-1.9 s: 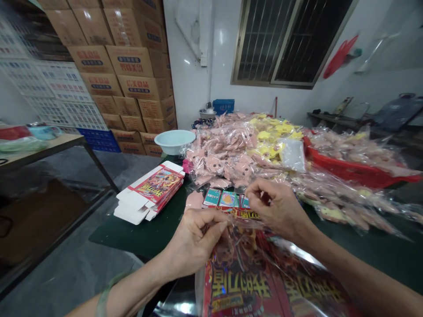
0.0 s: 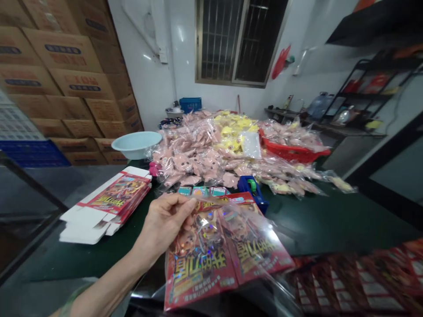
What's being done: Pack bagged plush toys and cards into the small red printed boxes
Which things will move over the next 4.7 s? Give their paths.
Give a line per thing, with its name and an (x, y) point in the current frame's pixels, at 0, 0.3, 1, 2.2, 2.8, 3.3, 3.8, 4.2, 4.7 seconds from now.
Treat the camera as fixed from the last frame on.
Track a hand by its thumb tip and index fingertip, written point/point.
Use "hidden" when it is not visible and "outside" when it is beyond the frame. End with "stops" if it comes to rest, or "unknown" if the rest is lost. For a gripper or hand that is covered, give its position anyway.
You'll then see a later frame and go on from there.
clear plastic wrapping bag: (235, 238) (222, 241) (216, 233) (209, 234) (210, 233) (209, 232) (210, 233) stops

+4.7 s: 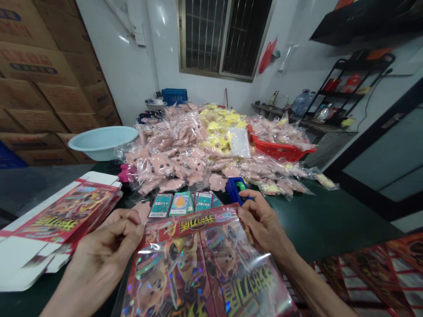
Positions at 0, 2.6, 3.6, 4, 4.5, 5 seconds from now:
bundle of red printed boxes: (205, 269) (205, 269) (205, 269) (205, 269) (205, 269) (211, 280)
clear plastic wrapping bag: (198, 247) (185, 239) (185, 239) (185, 239) (185, 239) (204, 244)
blue tape dispenser: (237, 189) (237, 189) (292, 207) (286, 221) (292, 233) (292, 233)
loose clear plastic film: hidden (356, 296) (295, 236) (309, 259) (330, 269) (330, 269)
left hand: (146, 229)/(133, 252) (239, 190)/(261, 182) (289, 208)/(302, 201) (297, 241)/(306, 248) (245, 191)/(248, 180) outside
right hand: (239, 207)/(240, 197) (330, 262)/(318, 256) (288, 203)/(290, 210) (290, 205)/(291, 210) (329, 249)/(322, 230) (204, 215)/(196, 203)

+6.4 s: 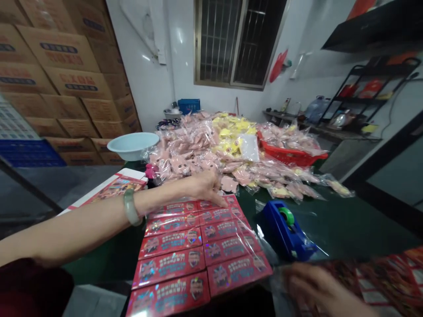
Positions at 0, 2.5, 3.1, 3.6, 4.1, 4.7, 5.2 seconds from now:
bundle of red printed boxes: (198, 251) (197, 250) (197, 250) (200, 245) (203, 256) (213, 246) (213, 246)
clear plastic wrapping bag: (208, 233) (191, 226) (196, 217) (196, 218) (202, 233) (221, 244) (210, 253)
left hand: (227, 205)/(209, 196) (167, 188)/(166, 193) (167, 191)/(163, 195) (170, 197)/(164, 201) (170, 207)/(163, 204) (165, 233)/(167, 246) (158, 225)/(161, 238)
right hand: (291, 260)/(279, 251) (229, 193)/(234, 200) (222, 185)/(228, 192) (222, 190)/(226, 191) (228, 197)/(233, 200) (261, 223)/(260, 227) (162, 239)/(164, 228)

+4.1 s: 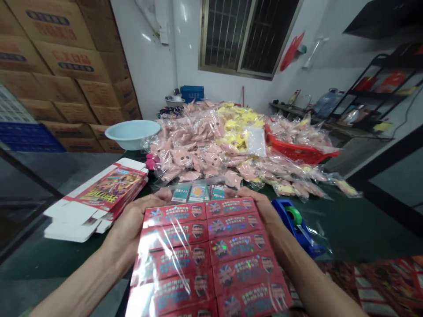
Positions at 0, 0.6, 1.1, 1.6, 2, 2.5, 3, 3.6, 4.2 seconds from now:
bundle of red printed boxes: (208, 257) (218, 246) stops
clear plastic wrapping bag: (205, 229) (220, 248) (196, 260) (193, 268) (189, 270) (189, 271) (186, 271) (186, 276) (179, 304)
left hand: (173, 204)/(166, 201) (168, 235)/(170, 249) (160, 226)/(164, 241) (173, 255)/(164, 251) (160, 231)/(148, 231) (171, 236)/(170, 249) (155, 223)/(153, 246) (155, 300)/(157, 268) (135, 302)/outside
right hand: (236, 195)/(241, 199) (274, 227)/(272, 230) (164, 243)/(167, 231) (166, 240)/(176, 248) (162, 244)/(173, 254) (160, 235)/(176, 249) (158, 242)/(163, 258) (166, 238)/(167, 246) (151, 250)/(163, 259)

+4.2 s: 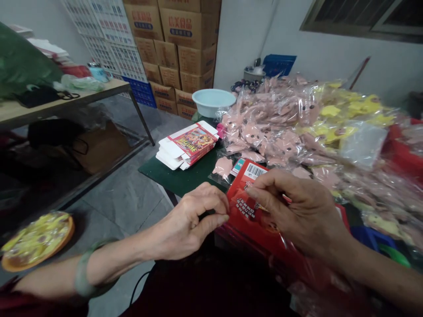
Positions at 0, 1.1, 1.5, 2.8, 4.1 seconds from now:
clear plastic wrapping bag: (268, 238) (268, 250) (267, 258) (265, 213) (267, 211)
left hand: (227, 216)/(226, 228) (227, 223)/(225, 238) (225, 241)/(231, 247) (236, 179)/(230, 185) (252, 175)/(251, 190)
right hand: (248, 190)/(255, 202) (253, 196)/(254, 206) (252, 205)/(255, 220) (244, 169)/(245, 180) (247, 177)/(244, 187)

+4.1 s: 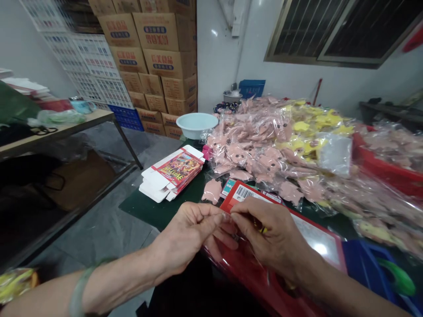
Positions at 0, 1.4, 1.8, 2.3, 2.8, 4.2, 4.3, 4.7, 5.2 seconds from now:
clear plastic wrapping bag: (258, 260) (264, 273) (279, 268) (272, 258) (267, 250) (288, 251) (284, 249) (284, 248) (276, 245)
left hand: (237, 216)/(239, 231) (236, 229)/(244, 242) (239, 219)/(237, 226) unknown
right hand: (234, 216)/(232, 227) (239, 217)/(241, 228) unknown

